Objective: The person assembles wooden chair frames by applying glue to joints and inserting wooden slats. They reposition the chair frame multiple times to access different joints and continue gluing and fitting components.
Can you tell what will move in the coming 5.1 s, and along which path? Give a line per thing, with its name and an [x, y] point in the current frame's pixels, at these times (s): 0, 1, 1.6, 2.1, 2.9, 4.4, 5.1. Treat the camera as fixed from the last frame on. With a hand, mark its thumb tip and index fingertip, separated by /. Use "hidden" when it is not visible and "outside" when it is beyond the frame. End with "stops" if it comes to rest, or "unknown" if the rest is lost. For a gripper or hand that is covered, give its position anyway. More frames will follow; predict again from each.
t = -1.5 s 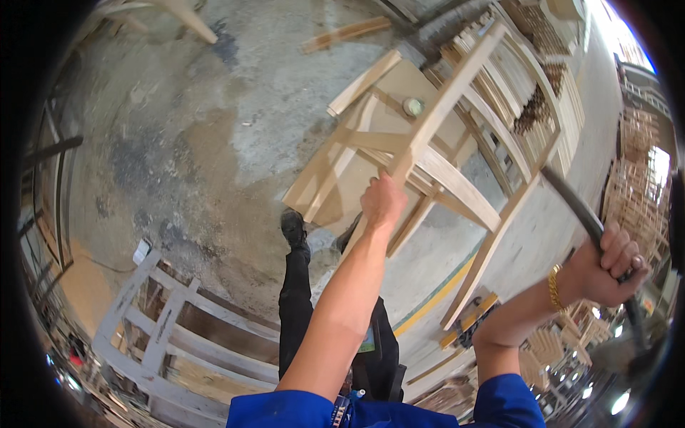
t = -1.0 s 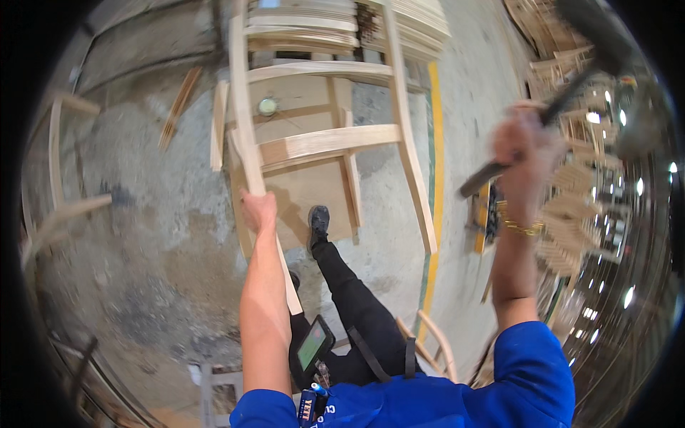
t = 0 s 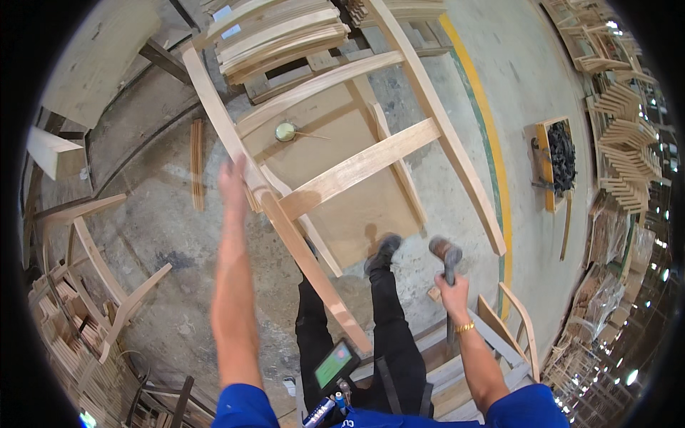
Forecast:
wooden chair frame: [348, 171] [468, 212] [538, 288] [493, 326] [450, 305] stops
black rubber mallet: [449, 278] [480, 381] [469, 376] outside hidden hidden hidden
thin glue applicator stick: [308, 136] hidden hidden hidden hidden hidden [335, 139]
left hand: [240, 153]/[240, 149] [520, 320]/[504, 302] unknown
right hand: [437, 277]/[441, 280] [471, 380]/[468, 381] [476, 374]/[478, 362] outside unknown

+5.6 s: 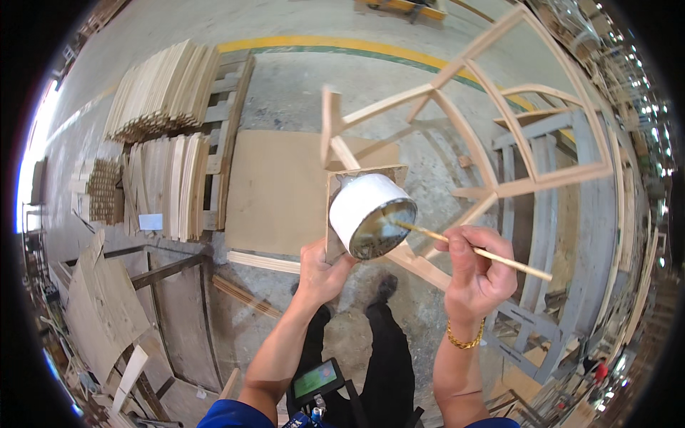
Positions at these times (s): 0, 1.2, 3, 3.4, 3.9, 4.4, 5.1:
white glue pot on a board: [368, 215] [417, 211] [447, 248] [465, 248] [449, 237] [417, 224] [426, 231]
thin glue applicator stick: [471, 248] [455, 308] [507, 290] [504, 288] [495, 288] [490, 279] [476, 300]
left hand: [353, 253]/[354, 245] [428, 253]/[421, 238] [433, 274]/[432, 269] [450, 273]/[447, 266] [438, 260]/[435, 253] [414, 254]/[408, 247] [420, 260]/[416, 251]
right hand: [454, 239]/[466, 232] [465, 309]/[464, 311] [518, 292]/[524, 289] [513, 293]/[520, 288] [507, 288]/[509, 281] [483, 278]/[484, 276] [485, 298]/[486, 292]

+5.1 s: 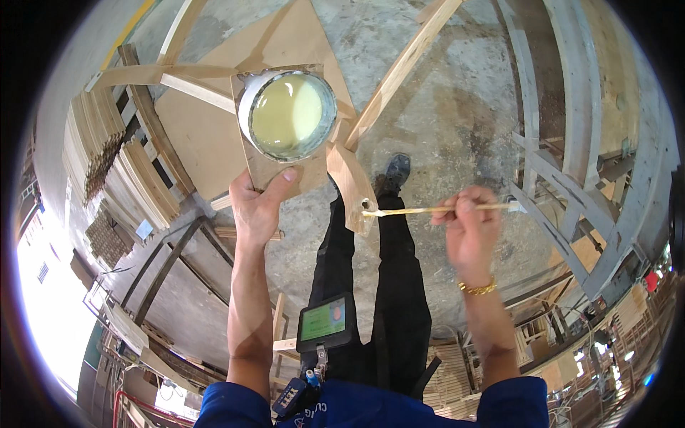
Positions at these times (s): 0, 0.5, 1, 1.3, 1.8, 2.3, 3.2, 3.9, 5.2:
white glue pot on a board: [286, 119] [290, 111] [299, 99] [338, 94] [480, 72] [488, 42] outside [396, 2] [404, 7]
thin glue applicator stick: [441, 210] [411, 239] [406, 235] [484, 218] [579, 149] [555, 95] [543, 22] [543, 21] [547, 26]
left hand: [292, 173]/[286, 158] [293, 165]/[290, 154] [294, 159]/[292, 149] [322, 150]/[321, 142] [456, 108]/[447, 107] [480, 77]/[477, 77] [389, 30]/[386, 25] [402, 41]/[398, 36] [408, 46]/[404, 41]
right hand: [460, 203]/[462, 190] [424, 245]/[430, 244] [417, 245]/[422, 248] [499, 232]/[506, 223] [589, 150]/[584, 143] [569, 108]/[570, 102] [555, 37]/[549, 33] stops

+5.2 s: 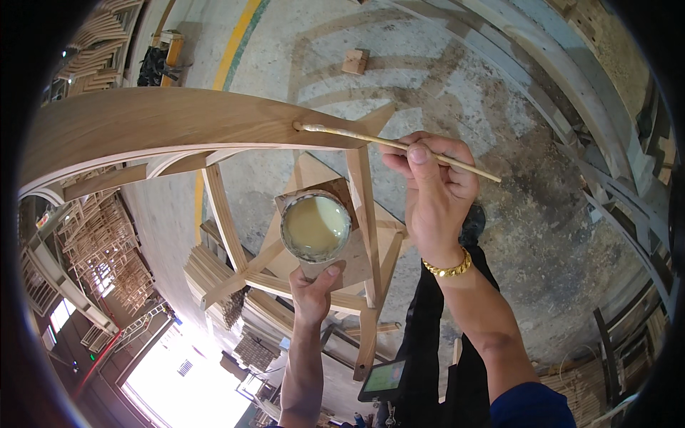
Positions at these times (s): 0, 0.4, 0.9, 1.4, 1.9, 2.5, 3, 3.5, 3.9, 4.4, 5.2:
white glue pot on a board: [317, 228] [317, 228] [320, 228] [324, 229] [327, 228] [330, 225] [282, 242] [280, 240] [272, 240] [272, 240] [275, 294]
thin glue applicator stick: [401, 147] [397, 149] [396, 150] [399, 147] [412, 116] [402, 120] [342, 160] [335, 171] [331, 170] [326, 177] [393, 287]
left hand: [334, 269]/[335, 258] [335, 267]/[336, 257] [337, 267]/[338, 257] [341, 268]/[341, 256] [344, 268]/[343, 255] [345, 265]/[346, 253] [303, 275]/[303, 264] [301, 271]/[301, 263] [294, 272]/[294, 262] [296, 273]/[295, 260] [297, 334]/[299, 322]
right hand: [416, 151]/[415, 144] [415, 152]/[413, 143] [419, 155]/[416, 144] [424, 148]/[420, 138] [419, 111]/[413, 102] [432, 116]/[420, 109] [373, 168]/[359, 170] [356, 185]/[347, 177] [349, 193]/[355, 186] [346, 201]/[352, 192] [415, 291]/[406, 285]

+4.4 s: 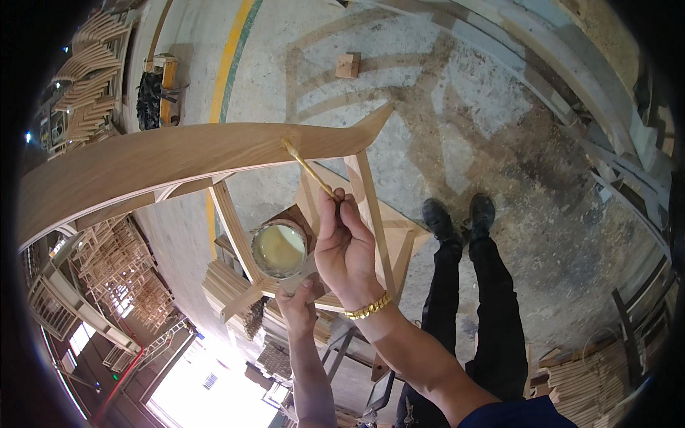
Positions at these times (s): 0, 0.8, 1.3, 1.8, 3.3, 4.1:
white glue pot on a board: [281, 250] [287, 303] [272, 367] [267, 365] [218, 312] [222, 314]
thin glue applicator stick: [324, 186] [391, 291] [257, 394] [251, 380] [249, 314] [254, 318]
left hand: [307, 281]/[305, 269] [311, 341]/[313, 328] [292, 385]/[290, 378] [281, 379]/[281, 375] [227, 327]/[229, 323] [230, 329]/[233, 326]
right hand: [346, 208]/[351, 199] [410, 295]/[402, 288] [253, 393]/[254, 389] [247, 379]/[248, 375] [248, 315]/[252, 313] [254, 318]/[255, 316]

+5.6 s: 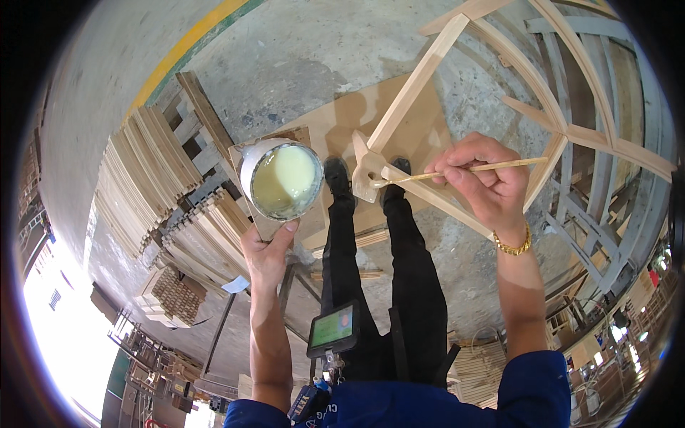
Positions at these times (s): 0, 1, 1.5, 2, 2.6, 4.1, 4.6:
white glue pot on a board: [280, 181] [298, 183] [306, 182] [237, 182] [251, 186] [248, 178] [142, 236]
thin glue applicator stick: [458, 170] [431, 230] [420, 175] [451, 152] [433, 132] [415, 199] [493, 212]
left hand: [292, 222]/[291, 220] [298, 233]/[298, 229] [304, 232]/[300, 225] [269, 226]/[264, 207] [283, 227]/[278, 209] [284, 226]/[273, 202] [209, 317]/[196, 281]
right hand: [451, 168]/[451, 161] [437, 233]/[440, 237] [454, 165]/[449, 158] [447, 150]/[450, 145] [413, 140]/[419, 138] [429, 208]/[436, 204] [515, 221]/[514, 215]

